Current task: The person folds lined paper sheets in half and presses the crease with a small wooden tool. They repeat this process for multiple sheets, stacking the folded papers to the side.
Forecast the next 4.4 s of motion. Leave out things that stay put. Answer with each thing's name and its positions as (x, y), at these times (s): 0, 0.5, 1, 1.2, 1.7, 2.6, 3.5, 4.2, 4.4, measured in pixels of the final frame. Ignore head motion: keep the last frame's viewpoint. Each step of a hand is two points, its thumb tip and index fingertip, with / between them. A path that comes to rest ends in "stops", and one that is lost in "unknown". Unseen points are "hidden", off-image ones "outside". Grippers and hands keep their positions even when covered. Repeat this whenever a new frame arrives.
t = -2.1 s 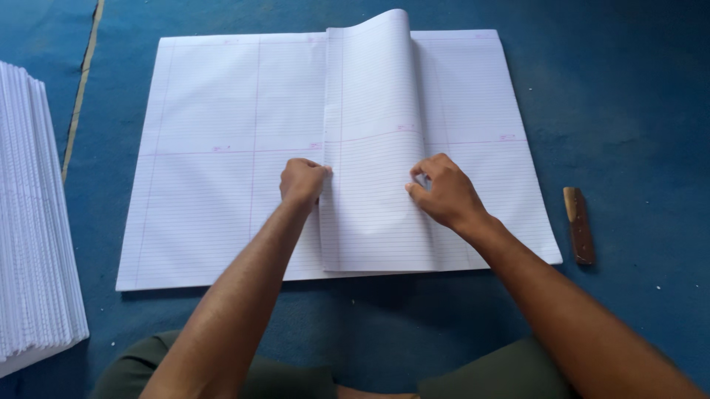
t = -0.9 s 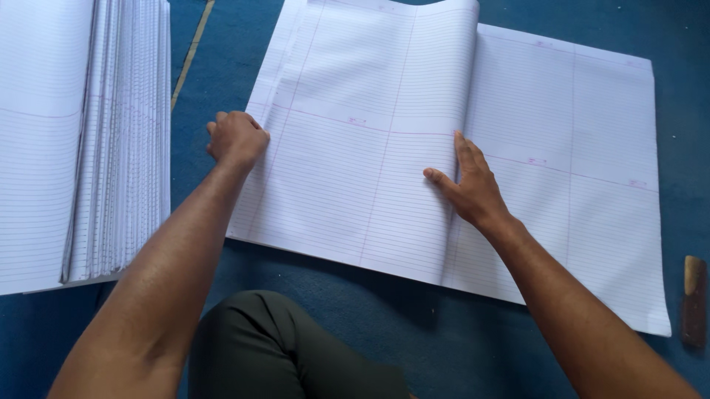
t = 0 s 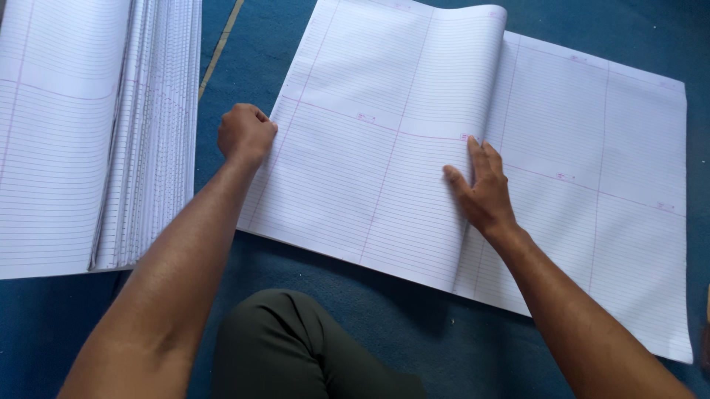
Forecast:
bunch of lined paper sheets: (372, 135) (371, 135) (373, 133) (378, 133) (377, 132) (384, 130) (388, 132) stops
left hand: (274, 125)/(268, 126) (272, 126)/(268, 125) (264, 125)/(263, 121) (275, 123)/(276, 105) (414, 149)/(422, 140) (423, 192)/(428, 140) stops
right hand: (446, 169)/(474, 139) (456, 152)/(478, 124) (446, 157)/(471, 130) (447, 156)/(472, 130) (447, 157)/(465, 128) (443, 159)/(463, 132) (646, 217)/(659, 206) (700, 316)/outside (698, 330)/outside

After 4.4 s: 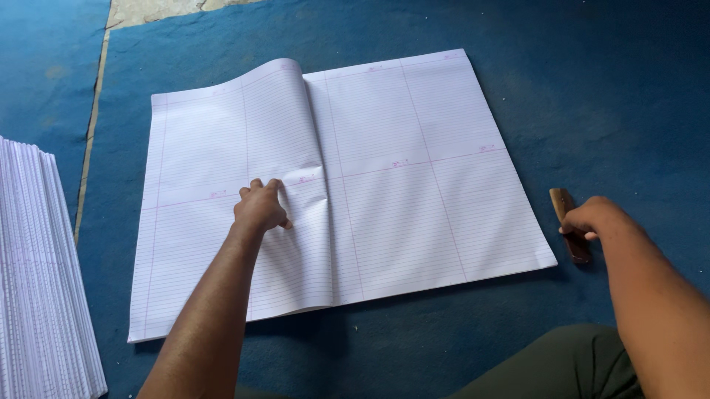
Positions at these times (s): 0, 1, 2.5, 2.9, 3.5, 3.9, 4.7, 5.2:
small brown wooden tool: (570, 225) (445, 177) (307, 134) (297, 97) (298, 74) (299, 88) (306, 148) (311, 199)
left hand: (290, 227)/(278, 182) (289, 228)/(277, 181) (282, 225)/(280, 178) (269, 211)/(278, 174) (259, 207)/(275, 173) (259, 206)/(274, 173) (284, 223)/(263, 194) (284, 228)/(261, 206)
right hand: (558, 228)/(577, 219) (450, 186)/(451, 180) (323, 140)/(311, 125) (314, 105)/(306, 87) (307, 79)/(309, 60) (310, 96)/(307, 77) (316, 154)/(305, 136) (323, 203)/(310, 186)

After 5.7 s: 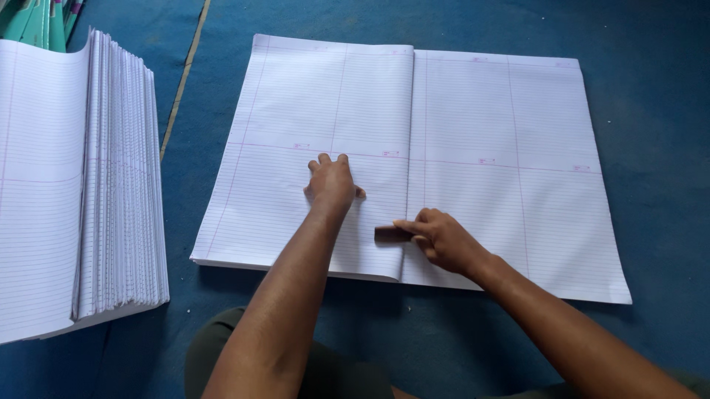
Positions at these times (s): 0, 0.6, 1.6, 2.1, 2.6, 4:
bunch of lined paper sheets: (317, 153) (319, 154) (320, 152) (318, 152) (318, 153) (363, 158)
small brown wooden tool: (403, 234) (410, 266) (500, 200) stops
left hand: (365, 197)/(346, 168) (367, 196)/(347, 168) (367, 198)/(347, 171) (364, 197)/(346, 169) (365, 194)/(340, 167) (285, 168)/(281, 159)
right hand: (413, 240)/(394, 224) (423, 269)/(401, 257) (504, 198)/(504, 192) (483, 192)/(491, 196) (410, 157)/(409, 171) (452, 139)/(438, 149)

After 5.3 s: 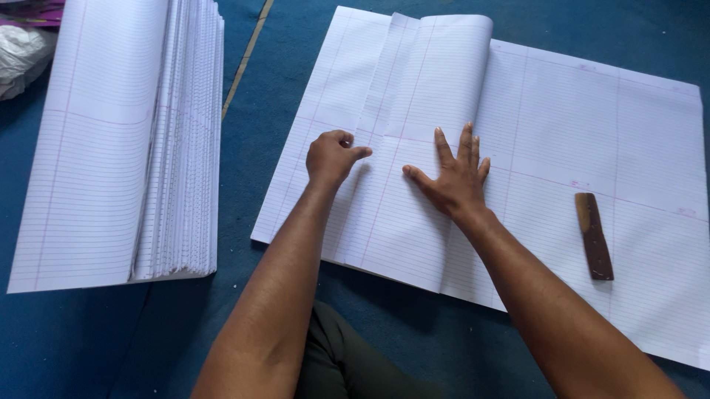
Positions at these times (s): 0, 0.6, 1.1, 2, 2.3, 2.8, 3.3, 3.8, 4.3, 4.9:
left hand: (371, 153)/(350, 143) (371, 155)/(350, 145) (365, 152)/(351, 143) (358, 150)/(352, 142) (357, 147)/(352, 141) (355, 140)/(350, 142) (367, 139)/(368, 146) (391, 165)/(379, 146) (402, 188)/(383, 127) (407, 187)/(405, 125)
right hand: (404, 173)/(438, 133) (423, 153)/(442, 125) (412, 160)/(437, 125) (418, 151)/(437, 121) (414, 154)/(432, 124) (410, 156)/(429, 129) (411, 155)/(427, 127) (407, 155)/(427, 127) (428, 156)/(444, 129) (561, 204)/(597, 176)

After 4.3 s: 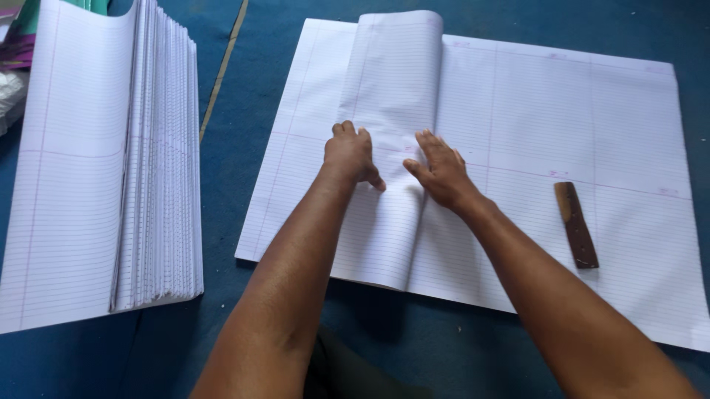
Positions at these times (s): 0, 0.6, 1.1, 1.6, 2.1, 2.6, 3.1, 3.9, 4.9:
small brown wooden tool: (576, 225) (576, 225) (572, 221) (449, 174) (425, 181) (430, 134) (434, 77) (448, 35) (436, 97)
left hand: (382, 192)/(358, 133) (387, 191)/(379, 129) (387, 190)/(382, 133) (384, 194)/(384, 132) (384, 192)/(381, 131) (383, 190)/(382, 128) (384, 187)/(382, 126) (380, 181)/(379, 122) (387, 184)/(372, 124)
right hand: (402, 159)/(418, 129) (543, 195)/(578, 163) (561, 228)/(573, 221) (463, 179)/(450, 160) (437, 189)/(423, 169) (443, 147)/(429, 123) (444, 92)/(436, 65) (449, 47)/(458, 23) (442, 109)/(435, 84)

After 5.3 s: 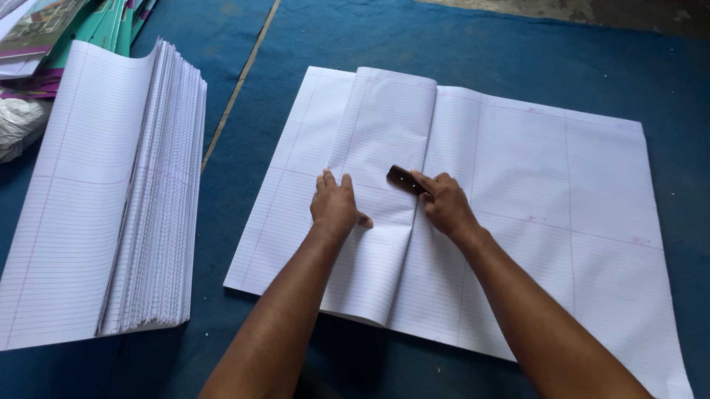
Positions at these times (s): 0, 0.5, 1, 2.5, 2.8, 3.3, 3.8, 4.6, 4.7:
bunch of lined paper sheets: (374, 188) (373, 191) (373, 193) (370, 196) (378, 189) (432, 180) (397, 196) (385, 196) (377, 194)
small brown wooden tool: (414, 185) (409, 245) (405, 309) (535, 273) (540, 281) stops
left hand: (373, 226)/(345, 173) (377, 227)/(345, 173) (379, 226)/(346, 173) (398, 222)/(394, 194) (400, 197)/(398, 190) (420, 159)/(424, 158) (356, 192)/(358, 178) (346, 207)/(338, 190) (338, 205)/(331, 189)
right hand: (424, 196)/(414, 172) (420, 257)/(407, 231) (423, 318)/(398, 298) (516, 270)/(527, 246) (474, 256)/(485, 240) (438, 219)/(421, 236) (422, 237)/(425, 245) (398, 233)/(417, 223) (391, 230)/(411, 220)

